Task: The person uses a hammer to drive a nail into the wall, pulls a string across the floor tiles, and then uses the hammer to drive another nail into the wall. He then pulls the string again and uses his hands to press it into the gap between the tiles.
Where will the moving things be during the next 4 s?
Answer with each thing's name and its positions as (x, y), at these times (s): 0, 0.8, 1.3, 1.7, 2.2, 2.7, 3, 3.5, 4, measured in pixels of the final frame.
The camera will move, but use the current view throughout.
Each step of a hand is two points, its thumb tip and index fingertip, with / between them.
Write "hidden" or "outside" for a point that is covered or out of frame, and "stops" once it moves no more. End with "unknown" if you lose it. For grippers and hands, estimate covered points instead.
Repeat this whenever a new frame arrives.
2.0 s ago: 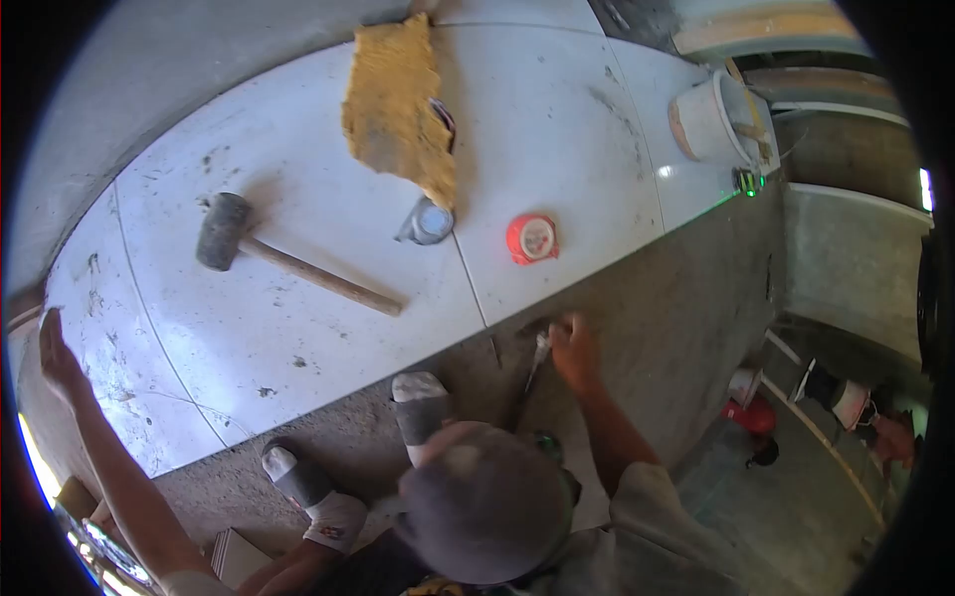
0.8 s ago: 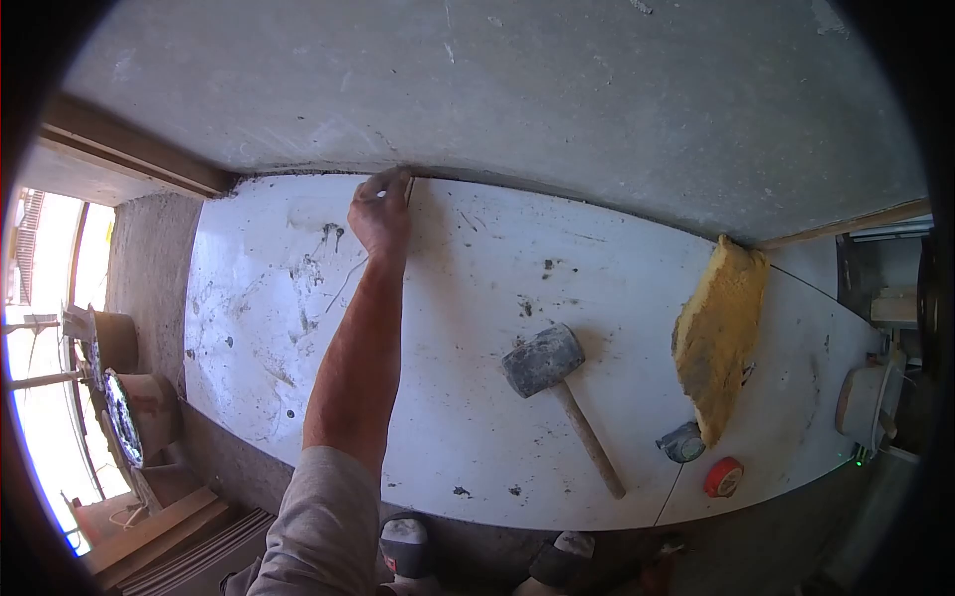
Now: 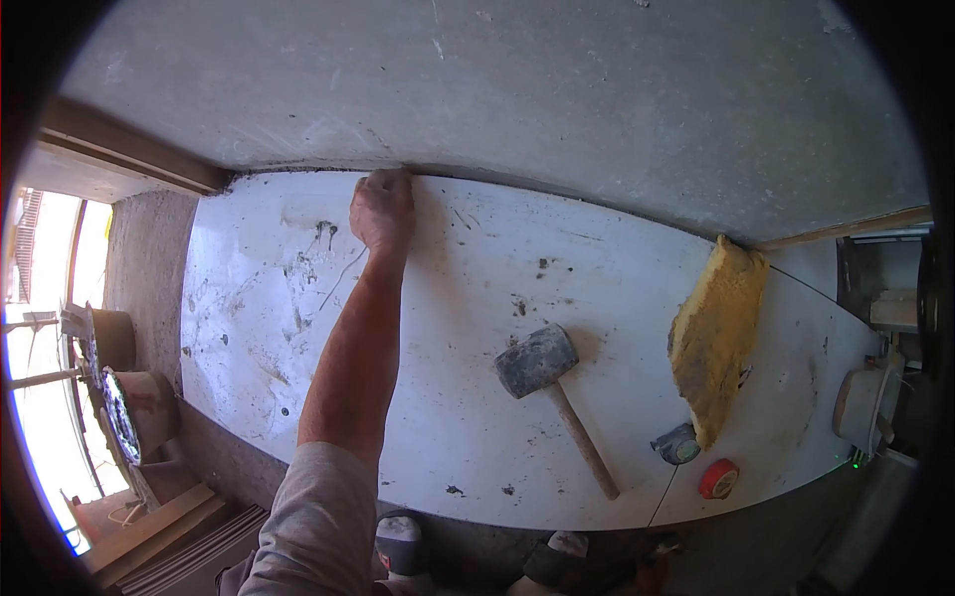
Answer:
claw hammer: (657, 562) (662, 562) (742, 554) (655, 327) (460, 203) (424, 183) stops
right hand: (639, 556)/(656, 549) (648, 555)/(663, 549) (735, 547)/(738, 546) (661, 382)/(671, 393) (456, 231)/(492, 255) (430, 203)/(462, 211) (437, 208)/(464, 205) stops

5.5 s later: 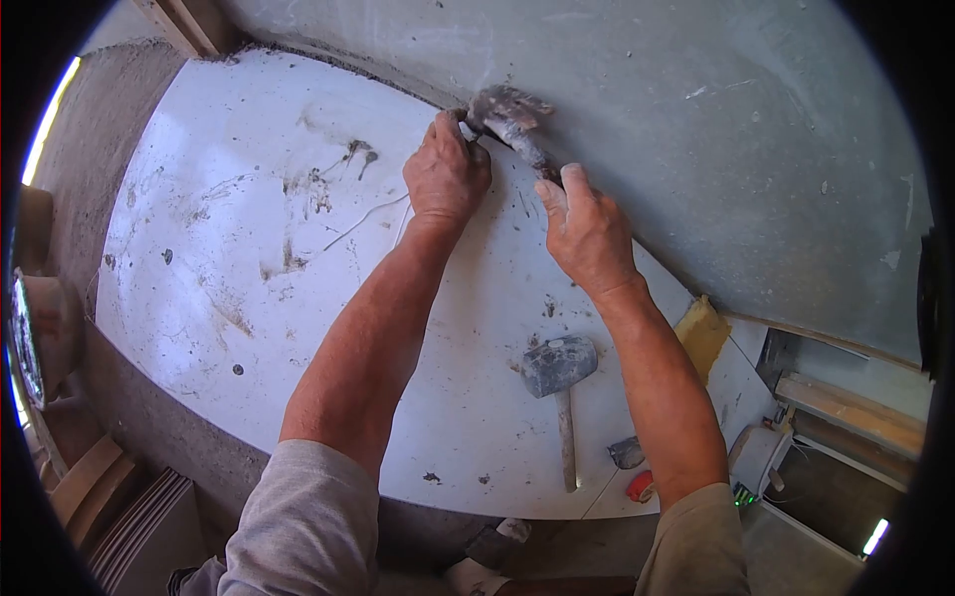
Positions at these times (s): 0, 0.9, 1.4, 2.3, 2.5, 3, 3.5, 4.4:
claw hammer: (533, 155) (532, 165) (534, 166) (534, 165) (531, 168) (538, 172) (563, 179) (600, 211)
right hand: (541, 189)/(563, 186) (536, 195)/(558, 190) (538, 196)/(559, 190) (538, 196)/(559, 191) (537, 195)/(559, 194) (537, 201)/(560, 201) (560, 207)/(581, 210) (567, 217)/(590, 228)

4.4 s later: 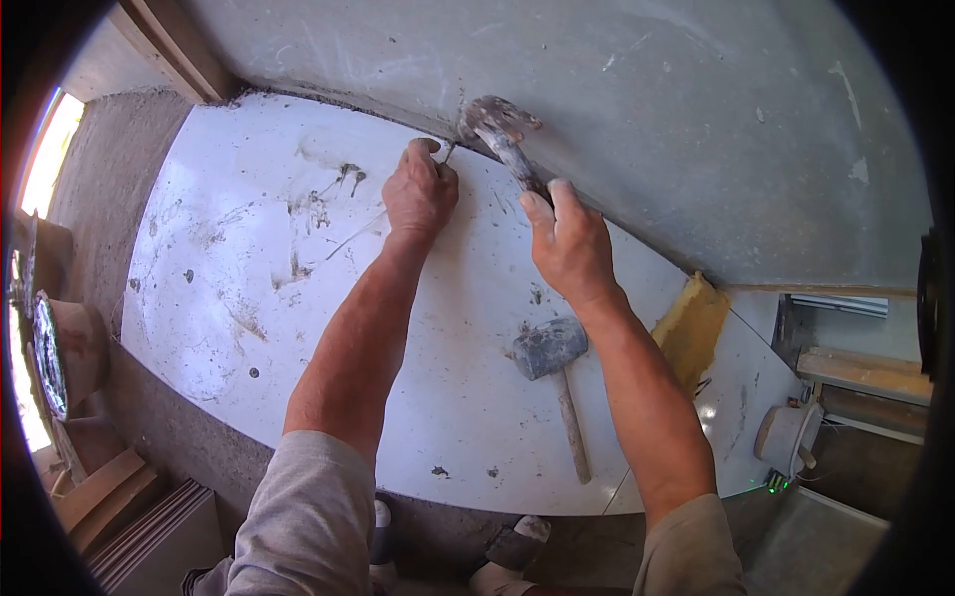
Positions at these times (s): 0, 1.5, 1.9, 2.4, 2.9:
claw hammer: (524, 174) (614, 550) outside (524, 578) outside
thin white string: (363, 228) (368, 351) (347, 427) (351, 455) (343, 440)
left hand: (437, 167)/(431, 148) (344, 484)/(341, 485) (325, 546)/(320, 545) (336, 545)/(334, 543) (318, 547)/(313, 544)
right hand: (525, 199)/(549, 208) (619, 563)/(627, 563) outside (520, 580)/(534, 576) (401, 561)/(410, 551)

